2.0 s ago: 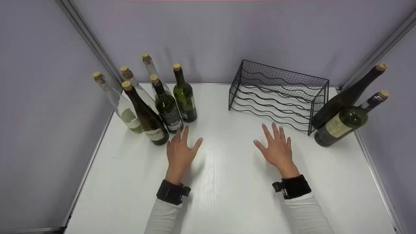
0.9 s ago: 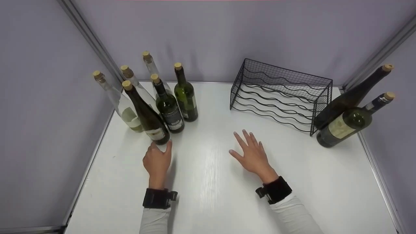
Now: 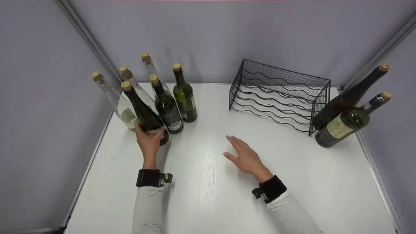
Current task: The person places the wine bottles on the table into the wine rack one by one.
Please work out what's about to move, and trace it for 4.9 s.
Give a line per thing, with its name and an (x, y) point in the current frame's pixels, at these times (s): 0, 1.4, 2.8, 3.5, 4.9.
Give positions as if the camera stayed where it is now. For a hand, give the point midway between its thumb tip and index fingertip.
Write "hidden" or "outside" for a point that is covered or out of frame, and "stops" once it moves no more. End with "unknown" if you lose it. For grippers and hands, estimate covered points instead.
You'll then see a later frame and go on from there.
tall tapered dark green wine bottle: (148, 118) (159, 124) (197, 144) (205, 150) (222, 145)
left hand: (151, 122) (160, 131) (195, 144) (204, 149) (217, 145)
right hand: (225, 145) (224, 143) (231, 146) (232, 158) (244, 159)

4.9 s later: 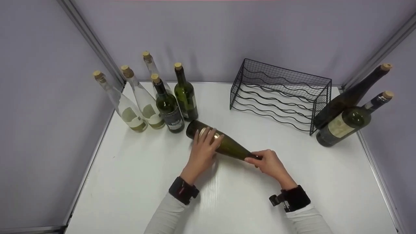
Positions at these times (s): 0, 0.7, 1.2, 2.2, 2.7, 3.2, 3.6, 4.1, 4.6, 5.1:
tall tapered dark green wine bottle: (223, 144) (236, 137) (251, 135) (266, 129) (274, 129) (288, 131) (299, 129) (303, 124) (307, 121) (306, 119)
left hand: (218, 144) (225, 147) (229, 147) (244, 150) (245, 151) (247, 152) unknown
right hand: (245, 158) (255, 159) (268, 159) (278, 154) (285, 155) (296, 159) (304, 157) (305, 150) (305, 144) (304, 143)

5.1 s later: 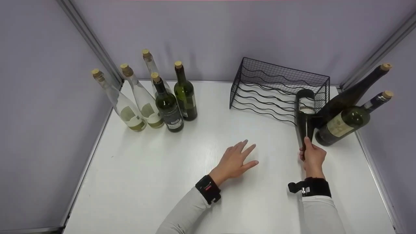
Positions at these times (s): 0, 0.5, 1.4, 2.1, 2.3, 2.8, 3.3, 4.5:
right hand: (304, 140) (303, 140) (301, 137) (300, 137) (299, 137) (305, 136) (305, 135) (255, 136)

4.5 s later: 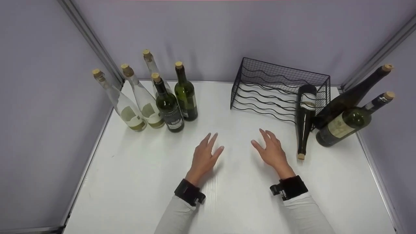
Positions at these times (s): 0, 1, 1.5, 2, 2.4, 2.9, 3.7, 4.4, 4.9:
green wine bottle with dark label: (168, 107) (168, 107) (168, 107) (168, 107) (168, 107) (168, 107) (177, 113) (196, 126) (203, 131)
left hand: (218, 140) (190, 134) (171, 129) (166, 119) (170, 114) (169, 109) (177, 116) (192, 126) (198, 129)
right hand: (256, 135) (232, 138) (228, 139) (227, 138) (226, 138) (224, 137) (233, 130) (235, 129) (237, 131)

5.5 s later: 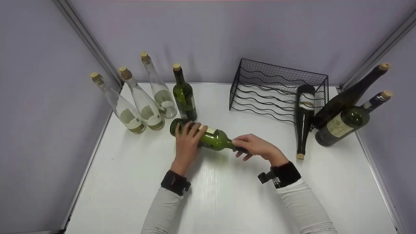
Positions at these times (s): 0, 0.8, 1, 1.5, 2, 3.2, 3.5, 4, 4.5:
green wine bottle with dark label: (205, 136) (211, 142) (213, 143) (217, 144) (225, 144) (258, 136) (266, 134) (278, 132) (283, 126)
left hand: (203, 134) (209, 140) (210, 140) (213, 140) (222, 147) (236, 149) (236, 148) (243, 148) unknown
right hand: (230, 144) (233, 155) (234, 155) (237, 157) (244, 159) (271, 157) (278, 156) (284, 157) (286, 150)

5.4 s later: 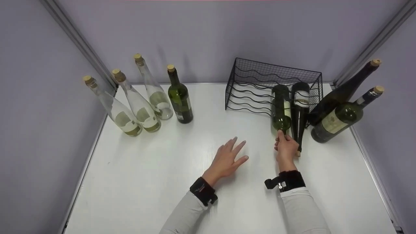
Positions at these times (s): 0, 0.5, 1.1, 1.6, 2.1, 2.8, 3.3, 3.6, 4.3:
right hand: (278, 134) (277, 128) (277, 124) (274, 128) (275, 126) stops

